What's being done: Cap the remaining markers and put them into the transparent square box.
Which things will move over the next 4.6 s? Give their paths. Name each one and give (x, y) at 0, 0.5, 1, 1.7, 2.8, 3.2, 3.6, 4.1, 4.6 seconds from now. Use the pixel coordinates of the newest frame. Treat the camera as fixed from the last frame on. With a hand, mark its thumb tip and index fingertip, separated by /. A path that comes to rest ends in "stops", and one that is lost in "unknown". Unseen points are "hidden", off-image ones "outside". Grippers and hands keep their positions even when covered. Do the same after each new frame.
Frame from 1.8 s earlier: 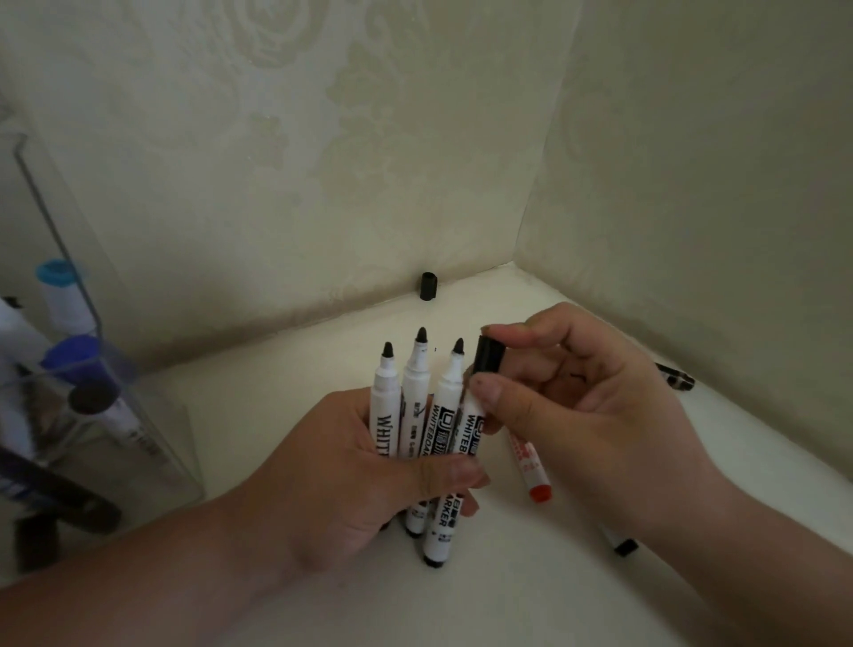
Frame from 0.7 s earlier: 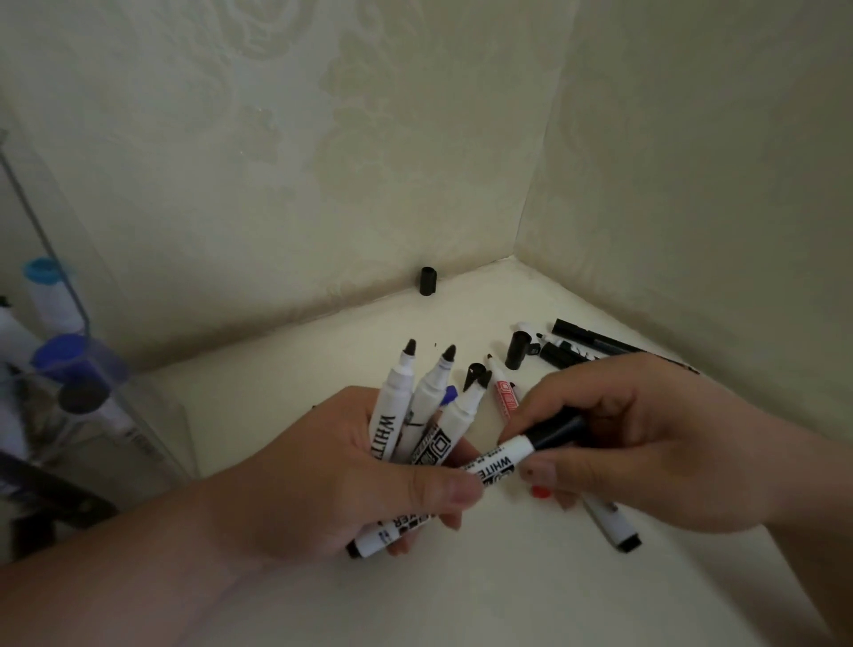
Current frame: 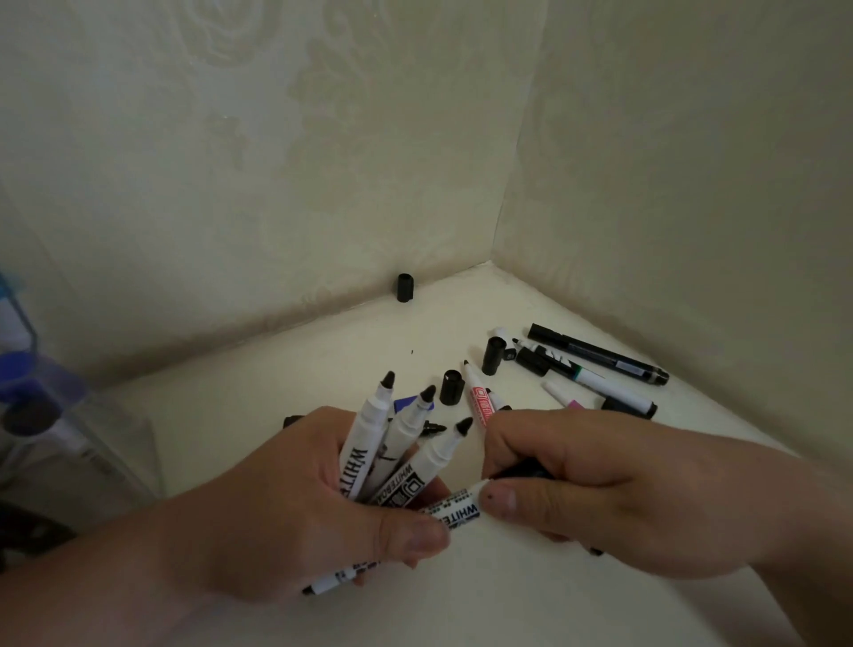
white whiteboard marker with large lettering: (360, 456) (347, 424) (334, 419) (344, 428) (346, 434) (336, 438) (360, 432) (361, 435) (363, 440)
white marker with check logo: (395, 448) (377, 413) (363, 406) (375, 413) (383, 425) (372, 428) (393, 414) stops
whiteboard marker with black label: (408, 483) (400, 440) (390, 412) (401, 419) (408, 434) (401, 438) (416, 427) (418, 426) (423, 430)
whiteboard marker with black label: (433, 520) (420, 481) (422, 417) (432, 426) (437, 448) (428, 450) (446, 445) (446, 451) (449, 452)
black marker cap: (522, 471) (566, 385) (558, 396) hidden hidden hidden (549, 413) stops
black marker cap: (452, 388) (452, 388) (452, 388) hidden (478, 369) (458, 372) (489, 370) (493, 376) (497, 380)
black marker cap with clip: (624, 408) (624, 408) (624, 408) (624, 408) (624, 408) (624, 408) (624, 408) (615, 413) (599, 373)
left hand: (447, 541)/(432, 487) (432, 487)/(422, 448) (430, 467)/(429, 424) (433, 442)/(447, 417) (440, 477)/(457, 447) (427, 480)/(436, 460) (455, 470)/(440, 437) (449, 483)/(450, 444) (450, 492)/(460, 444)
right hand: (491, 489)/(527, 503) (522, 401)/(534, 425) (534, 401)/(529, 385) (456, 393)/(450, 397) (492, 394)/(475, 342) (448, 412)/(451, 343) (624, 324)/(618, 301) (607, 416)/(610, 402) (588, 373)/(583, 374)

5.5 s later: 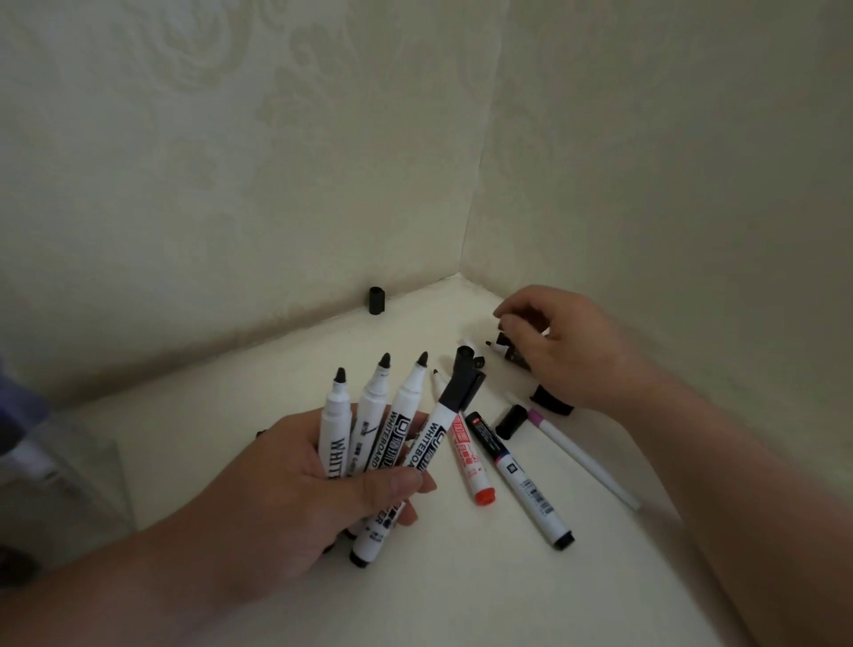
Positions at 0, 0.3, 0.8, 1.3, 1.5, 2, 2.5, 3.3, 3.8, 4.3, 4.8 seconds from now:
white whiteboard marker with large lettering: (335, 447) (339, 445) (332, 441) (344, 442) (346, 440) (333, 452) (325, 455) (331, 446) (317, 438) (317, 423) (325, 426)
white marker with check logo: (367, 427) (373, 427) (365, 421) (379, 429) (383, 429) (364, 445) (360, 446) (366, 435) (353, 422) (345, 403) (359, 410)
whiteboard marker with black label: (395, 438) (398, 435) (387, 429) (402, 435) (403, 437) (390, 449) (385, 452) (394, 438) (381, 428) (366, 402) (382, 413)
whiteboard marker with black label: (417, 456) (419, 458) (411, 451) (421, 464) (422, 463) (419, 464) (415, 465) (422, 457) (410, 444) (393, 423) (405, 436)
black marker cap: (461, 387) (463, 386) (452, 375) (471, 395) (472, 398) (473, 389) (461, 395) (471, 390) (451, 370) (418, 344) (439, 362)
black marker cap: (516, 355) (488, 321) (508, 307) (451, 332) (433, 361) (411, 376) (406, 377) (505, 336) (405, 309) stops
black marker cap: (376, 300) (376, 300) (376, 300) (376, 300) (376, 300) (376, 300) (376, 300) (376, 300) (376, 300) (372, 300) (436, 264)
left hand: (420, 481)/(436, 447) (416, 473)/(427, 467) (425, 454)/(433, 429) (412, 468)/(433, 463) (419, 466)/(433, 461) (410, 475)/(428, 471) (407, 477)/(424, 465) (414, 473)/(433, 443) (404, 459)/(423, 417) (385, 422)/(398, 395) (401, 438)/(414, 410)
right hand: (508, 313)/(496, 320) (486, 303)/(498, 317) (522, 302)/(499, 280) (470, 333)/(485, 326) (451, 358)/(456, 351) (416, 388)/(431, 361) (398, 401)/(418, 358) (491, 339)/(509, 337) (472, 374)/(493, 372) (368, 295)/(391, 294) (448, 250)/(435, 244)

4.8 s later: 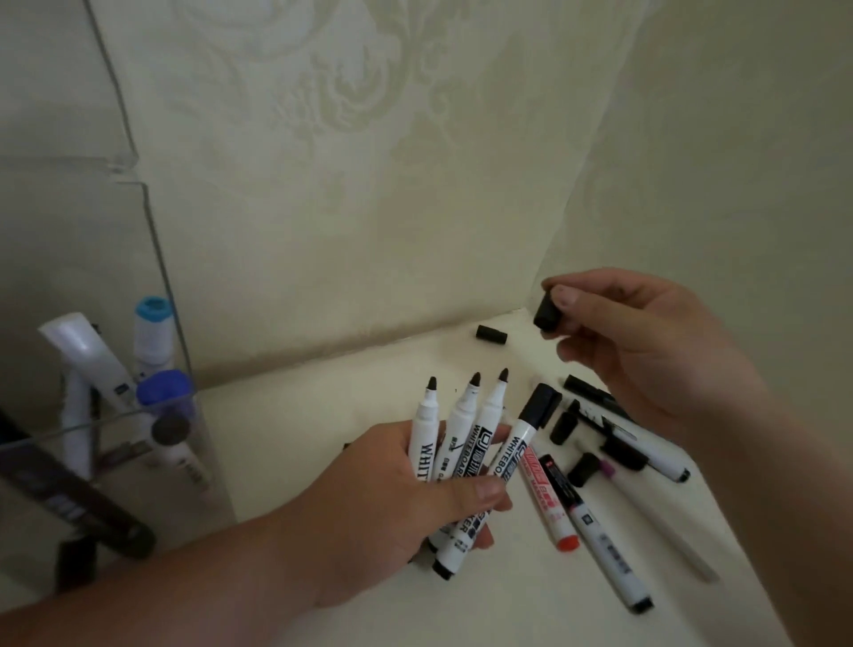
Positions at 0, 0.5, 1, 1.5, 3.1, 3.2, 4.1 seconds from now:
white whiteboard marker with large lettering: (422, 451) (434, 462) (437, 463) (418, 464) hidden hidden (425, 527)
white marker with check logo: (456, 440) (469, 457) (468, 463) (452, 462) hidden hidden (463, 437)
whiteboard marker with black label: (478, 447) (490, 466) (487, 476) (473, 475) hidden hidden hidden
whiteboard marker with black label: (500, 474) (511, 490) (508, 496) (500, 489) hidden hidden hidden
black marker cap: (540, 406) (559, 426) (554, 440) (547, 425) hidden hidden hidden
black marker cap: (548, 311) (600, 363) (539, 416) (511, 414) hidden hidden hidden
left hand: (498, 475)/(508, 448) (512, 505)/(520, 478) (512, 502)/(517, 497) (512, 503)/(506, 498) unknown
right hand: (560, 299)/(545, 291) (619, 369)/(596, 313) (540, 402)/(529, 375) (499, 431)/(500, 392) unknown

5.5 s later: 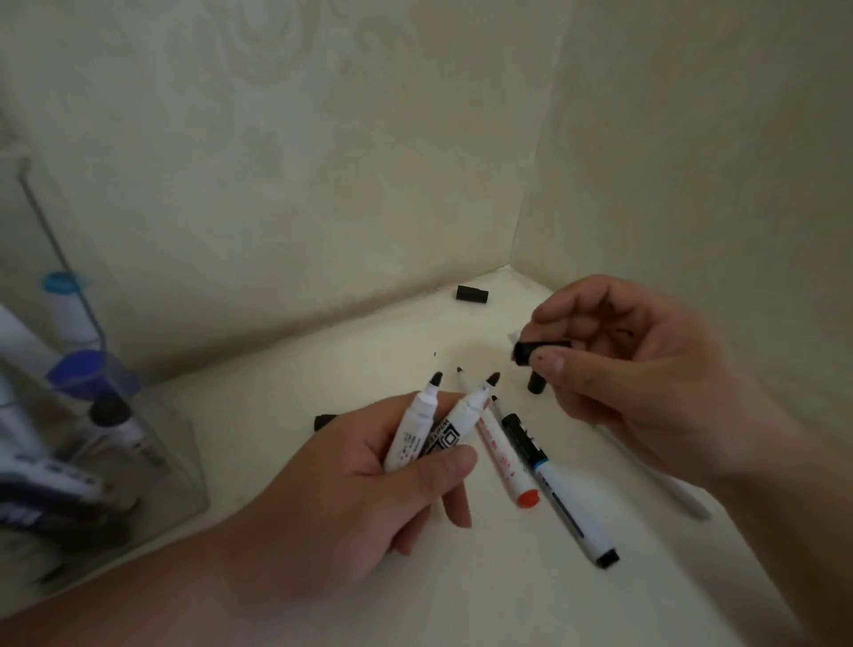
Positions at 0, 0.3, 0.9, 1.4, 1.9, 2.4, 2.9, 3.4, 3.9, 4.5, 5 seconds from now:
white whiteboard marker with large lettering: (411, 438) (417, 435) (414, 440) (434, 453) (421, 436) (405, 436) (425, 452) (461, 455) (477, 490) (468, 481) (438, 421)
white marker with check logo: (450, 432) (458, 428) (456, 448) (458, 469) (447, 468) (436, 467) (468, 448) (486, 460) (504, 489) (470, 471) (442, 456)
black marker cap: (537, 352) (531, 365) (502, 419) (517, 448) (506, 410) (479, 385) (501, 404) (524, 430) (546, 470) (529, 472) (492, 396)
black marker cap: (537, 382) (537, 382) (537, 382) (537, 382) (537, 382) (537, 382) (542, 371) (500, 378) (513, 446) (520, 450) (549, 378)
left hand: (477, 443)/(492, 433) (476, 430)/(476, 478) (484, 449)/(499, 429) (506, 469)/(518, 471) (497, 440)/(499, 473) (467, 417)/(470, 446) (492, 448)/(484, 488) (522, 456)/(482, 517) (550, 496)/(483, 531) (509, 484)/(493, 493) (460, 412)/(442, 443)
right hand: (543, 383)/(544, 339) (557, 377)/(536, 334) (513, 418)/(504, 393) (501, 457)/(515, 457) (503, 405)/(501, 409) (612, 392)/(609, 382) (533, 366)/(524, 352) (523, 377)/(509, 348) (539, 450)/(517, 410) (543, 457)/(521, 419) (553, 373)/(543, 365)

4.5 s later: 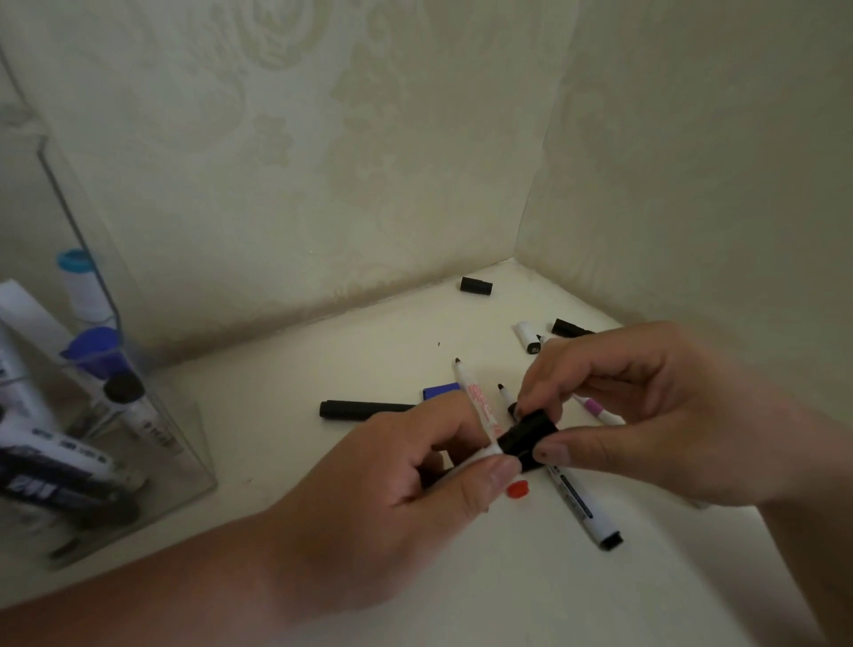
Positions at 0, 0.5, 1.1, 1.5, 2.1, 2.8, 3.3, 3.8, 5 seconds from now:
white whiteboard marker with large lettering: (473, 463) (444, 405) (441, 453) (460, 425) (466, 436) (432, 483) (461, 454) (467, 478) (440, 403)
white marker with check logo: (475, 454) (448, 438) (410, 420) (426, 413) (426, 422) (409, 420) (409, 426) (417, 450) (411, 408)
black marker cap: (533, 456) (499, 381) (440, 345) (457, 342) (464, 360) (442, 350) (437, 355) (451, 388) (423, 329)
black marker cap: (525, 432) (554, 367) (547, 371) stops
black marker cap with clip: (612, 391) (612, 391) (612, 391) (604, 371) (536, 385) (525, 430) (522, 419) (540, 438) (633, 397)
left hand: (514, 465)/(498, 475) (466, 395)/(448, 427) (470, 437)/(446, 444) (478, 422)/(491, 411) (507, 453)/(504, 418) (481, 470)/(489, 471) (494, 464)/(478, 471) (506, 506)/(480, 497) (470, 380)/(477, 411)
right hand: (547, 440)/(526, 403) (556, 363)/(546, 355) (612, 384)/(612, 372) (600, 383)/(590, 372) (543, 399)/(511, 390) (516, 445)/(484, 425) (499, 434)/(493, 448) (490, 438)/(535, 480) (606, 331)/(591, 310)

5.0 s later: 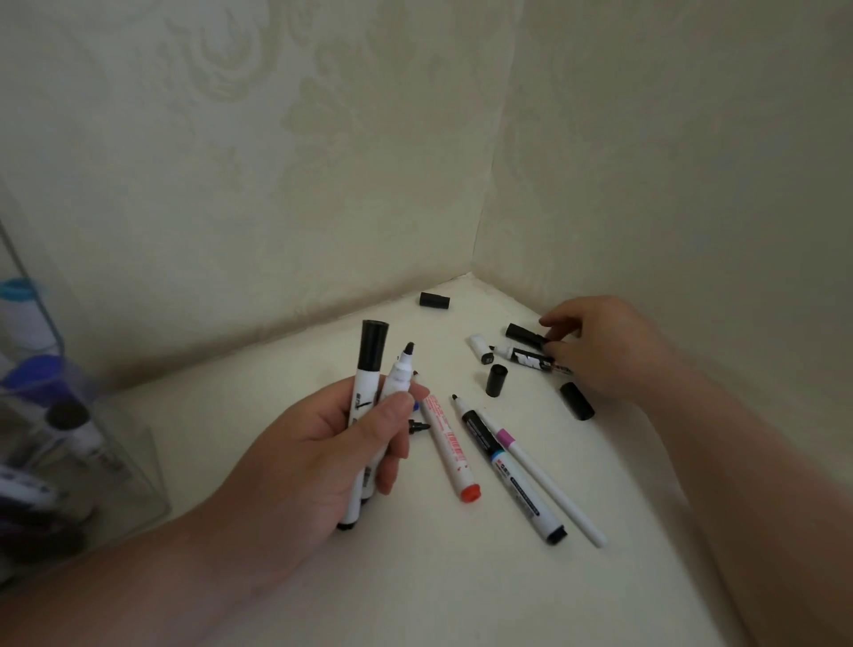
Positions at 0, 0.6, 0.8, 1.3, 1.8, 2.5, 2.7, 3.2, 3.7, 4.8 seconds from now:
white whiteboard marker with large lettering: (389, 414) (390, 415) (390, 419) (393, 429) (361, 422) (371, 432) (369, 432) (366, 426) (361, 426) (378, 441)
white marker with check logo: (361, 420) (362, 422) (364, 424) (366, 431) (331, 423) (343, 435) (339, 433) (336, 427) (332, 424) (349, 436)
black marker cap: (372, 344) (375, 348) (379, 347) (371, 346) (346, 346) (357, 357) (353, 357) (349, 352) (345, 350) (371, 366)
black marker cap with clip: (576, 400) (576, 400) (576, 400) (576, 400) (576, 400) (572, 402) (581, 367) (497, 340) (498, 368) (478, 415)
black marker with gold lettering: (536, 339) (545, 378) (509, 414) (439, 414) (410, 423) (421, 433) (420, 436) (417, 429) (414, 429) (421, 458)
left hand: (417, 390)/(425, 420) (404, 390)/(418, 428) (411, 381)/(433, 407) (440, 432)/(439, 451) (418, 435)/(401, 460) (422, 459)/(434, 421) (425, 468)/(435, 416) (419, 463)/(430, 417) (421, 465)/(427, 422) (424, 483)/(458, 432)
right hand: (554, 339)/(540, 320) (532, 273)/(522, 303) (490, 291)/(492, 332) (476, 286)/(433, 338) (588, 285)/(571, 309) (551, 395)/(593, 414) (572, 360)/(604, 388) (505, 338)/(496, 361) (526, 383)/(482, 379) (473, 420)/(484, 445)

